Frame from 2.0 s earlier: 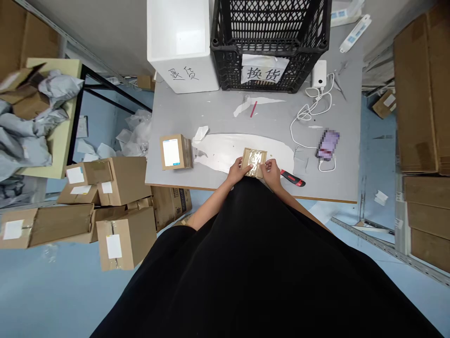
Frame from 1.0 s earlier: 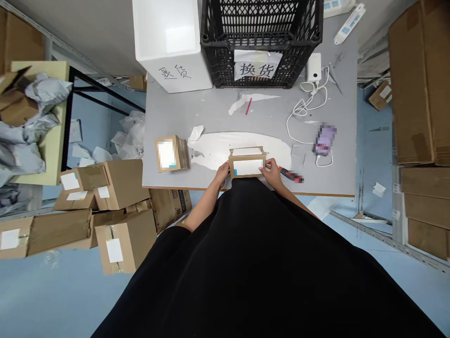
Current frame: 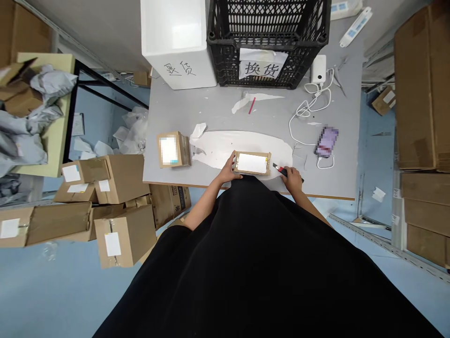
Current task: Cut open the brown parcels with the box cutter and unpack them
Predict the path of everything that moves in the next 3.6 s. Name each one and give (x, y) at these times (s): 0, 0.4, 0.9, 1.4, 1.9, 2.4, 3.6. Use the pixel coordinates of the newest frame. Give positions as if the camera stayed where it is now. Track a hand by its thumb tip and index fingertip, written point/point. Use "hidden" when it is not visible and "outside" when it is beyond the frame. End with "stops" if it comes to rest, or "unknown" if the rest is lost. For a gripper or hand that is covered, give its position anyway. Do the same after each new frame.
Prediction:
red and black box cutter: (288, 174) (290, 170) (260, 165) (251, 162) (251, 163) (253, 164) (272, 168)
right hand: (283, 176)/(284, 168) (288, 173)/(288, 165) (261, 168)/(257, 164) (253, 164)/(246, 160) (251, 165)/(241, 161) (253, 166)/(242, 163) (275, 167)/(259, 163)

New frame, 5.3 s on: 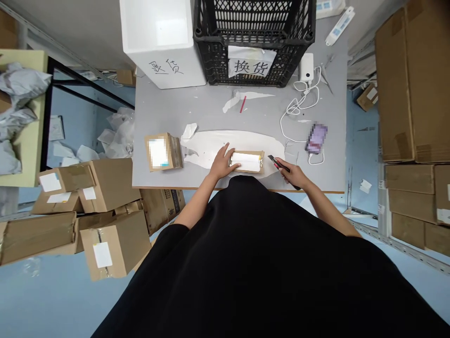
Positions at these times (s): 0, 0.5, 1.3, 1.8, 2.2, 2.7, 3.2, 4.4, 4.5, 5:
left hand: (241, 167)/(237, 149) (252, 163)/(252, 151) (253, 173)/(250, 151) (253, 173)/(250, 152) (255, 172)/(250, 151) (255, 173)/(250, 151) (255, 174)/(250, 152) (255, 175)/(251, 152) (254, 172)/(252, 151) (250, 162)/(249, 152)

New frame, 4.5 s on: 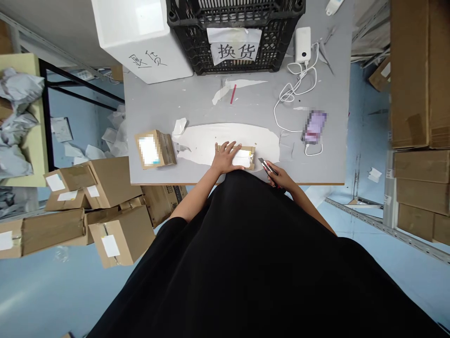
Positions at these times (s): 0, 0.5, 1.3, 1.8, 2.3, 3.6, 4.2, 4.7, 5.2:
small brown cardboard parcel: (238, 158) (236, 158) (230, 154) stops
red and black box cutter: (271, 172) (269, 161) (262, 174) (259, 165) (258, 165) (259, 172) (267, 160) (262, 161) (263, 163)
left hand: (244, 167)/(241, 146) (238, 157)/(238, 147) (233, 168)/(243, 148) (237, 166)/(241, 143) (238, 167)/(242, 143) (239, 167)/(242, 141) (238, 157)/(239, 142) (227, 154)/(232, 145) (227, 155)/(232, 145)
right hand: (268, 172)/(265, 162) (268, 163)/(269, 161) (259, 172)/(257, 160) (257, 165)/(255, 154) (254, 164)/(252, 153) (255, 170)/(251, 160) (267, 164)/(268, 158) (254, 161)/(254, 155) (238, 165)/(231, 159)

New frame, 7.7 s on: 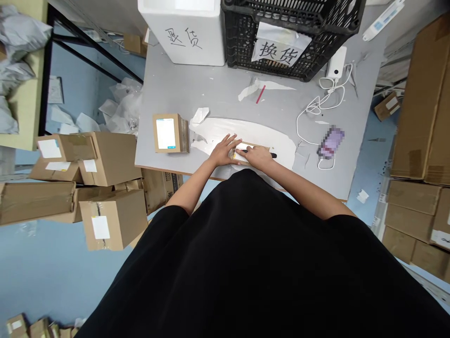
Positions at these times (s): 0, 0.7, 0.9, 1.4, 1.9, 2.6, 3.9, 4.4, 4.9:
red and black box cutter: (257, 152) (275, 159) (282, 161) (287, 164) (279, 166) (286, 174) stops
left hand: (240, 165)/(241, 141) (240, 166)/(241, 140) (240, 166)/(241, 140) (244, 158)/(243, 142) (250, 154)/(253, 146) (252, 149)/(252, 147) (240, 152)/(242, 143) (238, 149)/(241, 140) unknown
right hand: (244, 158)/(237, 151) (267, 160)/(257, 155) (273, 164)/(261, 157) (282, 167)/(277, 159) (275, 167)/(276, 166) (259, 167)/(252, 162) (249, 169)/(249, 158) (237, 166)/(237, 157) (237, 165)/(235, 153)

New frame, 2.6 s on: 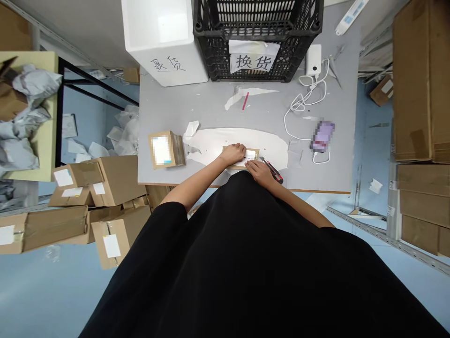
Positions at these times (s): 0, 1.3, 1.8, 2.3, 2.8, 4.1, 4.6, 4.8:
left hand: (241, 153)/(242, 151) (231, 157)/(232, 148) (228, 154)/(231, 146) unknown
right hand: (250, 169)/(244, 165) (241, 172)/(240, 161) (230, 170)/(230, 162) (230, 170)/(227, 159) (230, 171)/(225, 158) (231, 159)/(224, 152) (248, 167)/(248, 162) (252, 167)/(255, 159)

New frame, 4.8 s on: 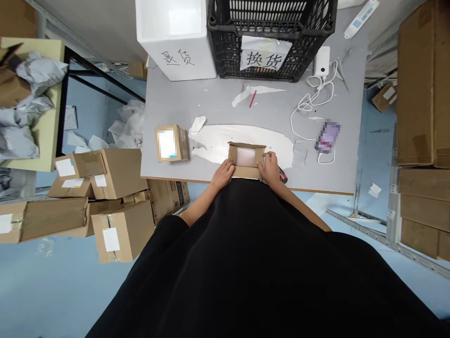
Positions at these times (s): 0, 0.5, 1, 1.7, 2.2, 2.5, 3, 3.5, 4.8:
small brown cardboard parcel: (246, 159) (246, 159) (246, 159) (256, 158) (257, 159) (252, 156) (238, 156) (245, 156) (244, 155)
red and black box cutter: (282, 175) (282, 175) (282, 175) (282, 175) (282, 175) (282, 175) (282, 175) (275, 165) (235, 150)
left hand: (230, 174)/(236, 171) (240, 178)/(236, 169) (238, 167)/(232, 154) (244, 165)/(240, 154) (251, 158)/(254, 162) unknown
right hand: (258, 164)/(261, 156) (256, 161)/(261, 159) (265, 154)/(255, 158) (272, 155)/(270, 160) (260, 164)/(271, 155) (244, 166)/(254, 153) (254, 163)/(251, 157) (276, 174)/(280, 168) (245, 157)/(236, 153)

